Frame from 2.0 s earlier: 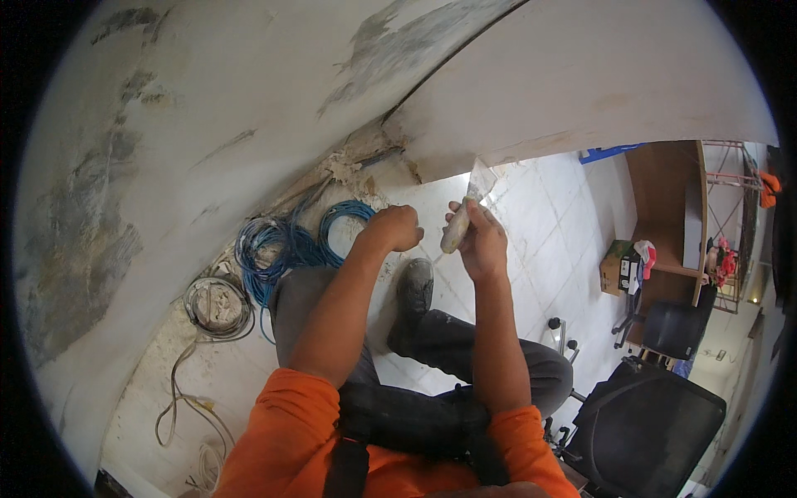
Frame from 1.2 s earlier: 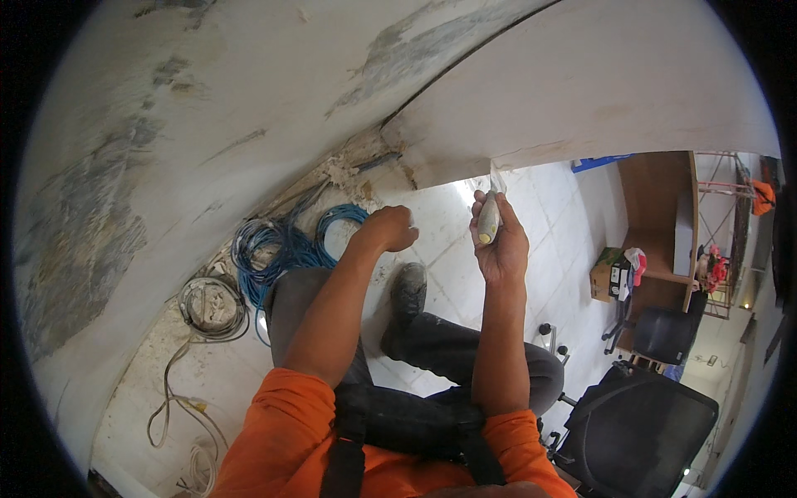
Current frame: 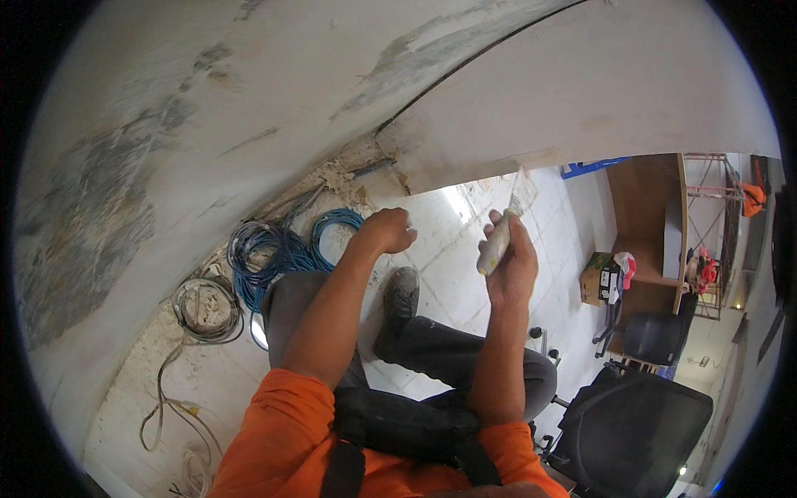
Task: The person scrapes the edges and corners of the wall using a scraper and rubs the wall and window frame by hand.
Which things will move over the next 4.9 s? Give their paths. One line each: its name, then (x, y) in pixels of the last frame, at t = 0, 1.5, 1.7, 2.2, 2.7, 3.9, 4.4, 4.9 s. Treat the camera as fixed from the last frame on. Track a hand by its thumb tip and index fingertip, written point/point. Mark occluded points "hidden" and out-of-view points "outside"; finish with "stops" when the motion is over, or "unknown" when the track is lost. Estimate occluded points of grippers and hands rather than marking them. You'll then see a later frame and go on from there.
metal scraper with pale handle: (511, 217) (497, 191) (491, 192) (489, 185) (495, 186) (478, 184) (476, 183) (498, 210)
left hand: (412, 235)/(401, 226) (347, 210)/(338, 203) (320, 223)/(312, 213) (298, 239)/(292, 242) (297, 229)/(286, 223) (290, 232)/(282, 227) stops
right hand: (518, 221)/(504, 213) (511, 207)/(495, 188) (495, 210)/(487, 190) (491, 205)/(488, 183) (494, 209)/(492, 184) (474, 207)/(477, 184) (472, 207)/(475, 181) (501, 229)/(499, 202)

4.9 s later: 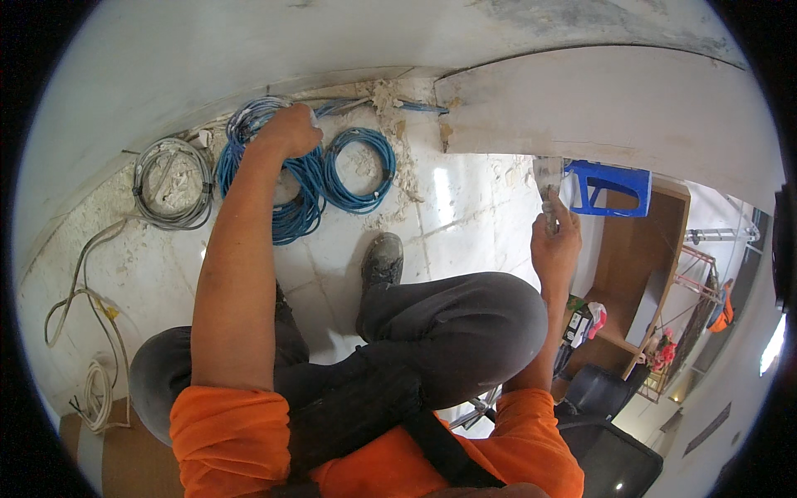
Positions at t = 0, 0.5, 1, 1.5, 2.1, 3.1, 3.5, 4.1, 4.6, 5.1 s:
metal scraper with pale handle: (549, 197) (555, 175) (550, 172) (564, 157) (602, 182) (574, 168) (625, 169) (597, 174) (587, 169) (626, 168)
right hand: (545, 217)/(553, 190) (545, 192)/(555, 175) (549, 190)/(556, 172) (570, 170)/(572, 154) (612, 198)/(617, 187) (579, 182)/(586, 173) (634, 178)/(635, 176) (590, 194)/(599, 188) (592, 182)/(601, 171) (633, 174)/(636, 171)

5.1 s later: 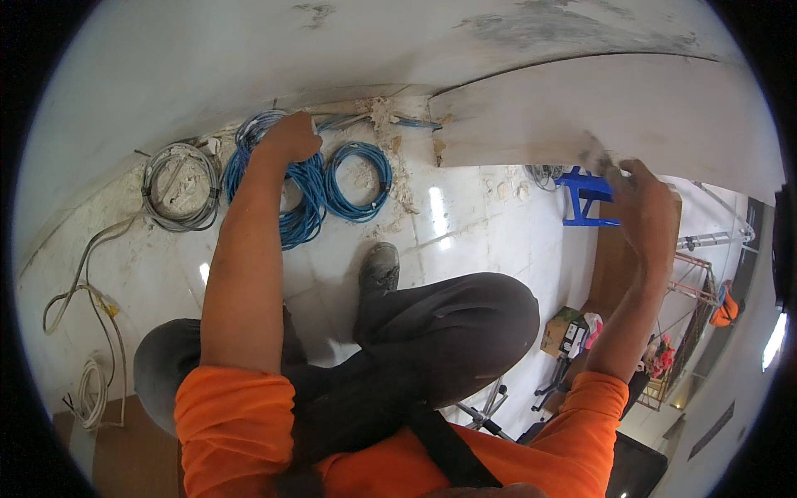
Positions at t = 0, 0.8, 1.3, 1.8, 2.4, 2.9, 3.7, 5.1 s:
metal scraper with pale handle: (608, 171) (468, 155) (490, 149) (539, 148) (616, 155) (640, 187) (603, 199) (611, 190)
left hand: (311, 138)/(302, 126) (315, 139)/(307, 131) (321, 136)/(309, 126) (326, 132)/(320, 122) (342, 127)/(334, 115) (334, 135)/(324, 120) (328, 139)/(311, 125) (334, 137)/(322, 130)
right hand: (614, 175)/(618, 173) (481, 155)/(480, 154) (502, 144)/(502, 143) (552, 148)/(553, 145) (628, 152)/(632, 153) (650, 211)/(650, 197) (592, 220)/(607, 203) (607, 217)/(608, 189)

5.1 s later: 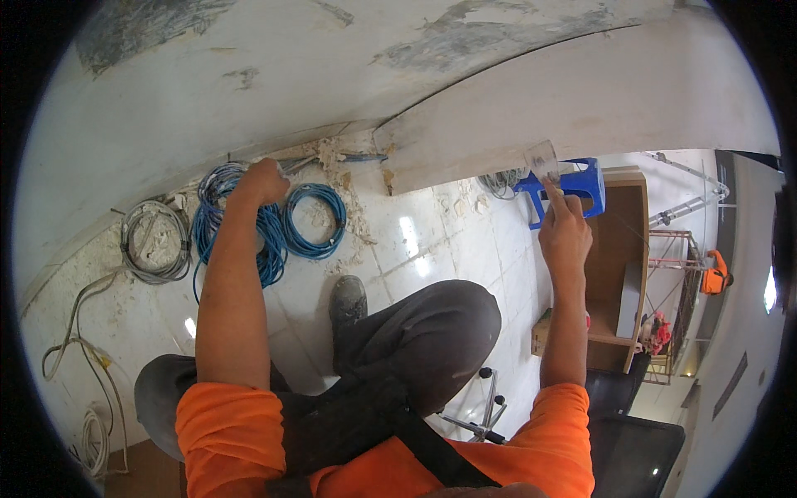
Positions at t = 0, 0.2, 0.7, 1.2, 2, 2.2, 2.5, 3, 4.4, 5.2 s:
metal scraper with pale handle: (552, 184) (557, 190) (545, 201) (539, 151) (589, 163) (531, 192) (501, 207) (521, 197) (664, 152) (660, 166)
left hand: (284, 184)/(273, 178) (279, 187)/(269, 180) (280, 188)/(271, 178) (285, 181)/(276, 172) (292, 179)/(282, 168) (286, 185)/(278, 176) (279, 177)/(263, 166) (267, 176)/(255, 170) (254, 170)/(246, 172) (259, 175)/(246, 174)
right hand: (553, 211)/(548, 183) (559, 217)/(553, 190) (552, 229)/(550, 198) (551, 162)/(545, 149) (601, 182)/(606, 166) (545, 210)/(520, 195) (509, 223)/(488, 206) (510, 214)/(520, 203) (658, 166)/(673, 159) (655, 179)/(670, 170)

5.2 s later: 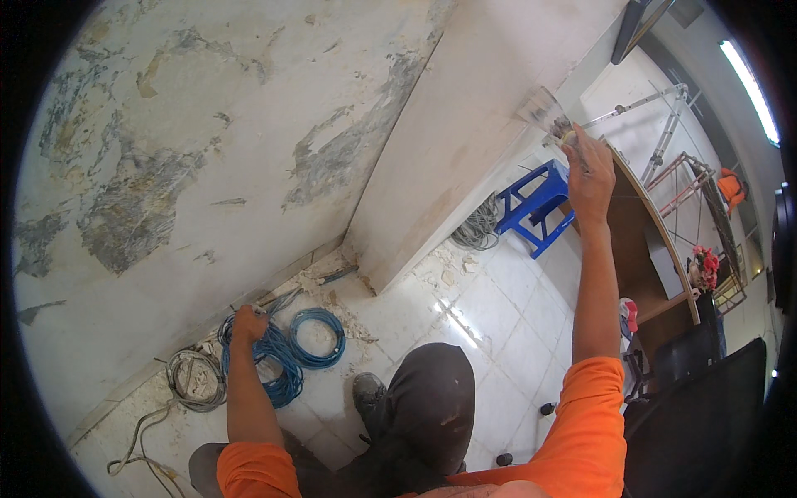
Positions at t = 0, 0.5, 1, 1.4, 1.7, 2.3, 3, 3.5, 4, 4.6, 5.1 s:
metal scraper with pale handle: (563, 131) (582, 153) (558, 131) (586, 159) (557, 149) (572, 143) (550, 128) (582, 155) (546, 169) (547, 181) (556, 175)
left hand: (262, 315)/(253, 316) (262, 315)/(253, 315) (263, 314)/(252, 314) (263, 314)/(251, 314) (262, 315)/(252, 315) (260, 314)/(250, 315) (263, 316)/(250, 314) (274, 308)/(266, 311) (373, 267)/(372, 266) (378, 345)/(369, 341) (379, 343)/(373, 338)
right hand: (568, 147)/(575, 126) (585, 166)/(595, 149) (561, 144)/(567, 123) (594, 172)/(583, 167) (567, 152)/(551, 156) (576, 143)/(570, 142) (553, 124)/(550, 135) (577, 150)/(571, 168) (553, 191)/(552, 166) (548, 205)/(546, 171) (561, 199)/(558, 162)

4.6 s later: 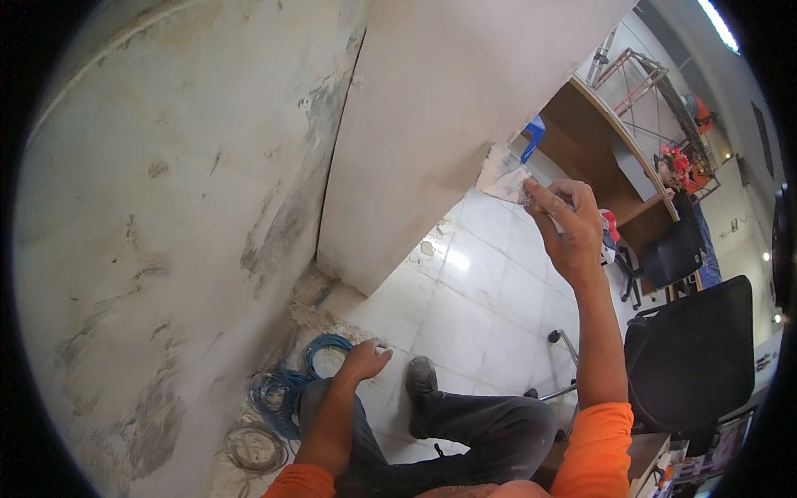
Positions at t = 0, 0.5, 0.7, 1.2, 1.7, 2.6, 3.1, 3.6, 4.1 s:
metal scraper with pale handle: (529, 189) (539, 180) (549, 167) (558, 157) (584, 157) (527, 187) (529, 162) (527, 158) (522, 168)
left hand: (391, 353)/(380, 348) (391, 350)/(383, 343) (387, 348)/(376, 341) (380, 345)/(369, 339) (379, 344)/(371, 340) (381, 345)/(366, 337) (383, 341)/(374, 336) stops
right hand: (533, 210)/(530, 183) (546, 202)/(542, 172) (555, 191)/(552, 161) (571, 179)/(563, 150) (587, 185)/(591, 147) (525, 193)/(528, 192) (529, 170)/(539, 169) (526, 167)/(538, 163) (524, 174)/(534, 170)

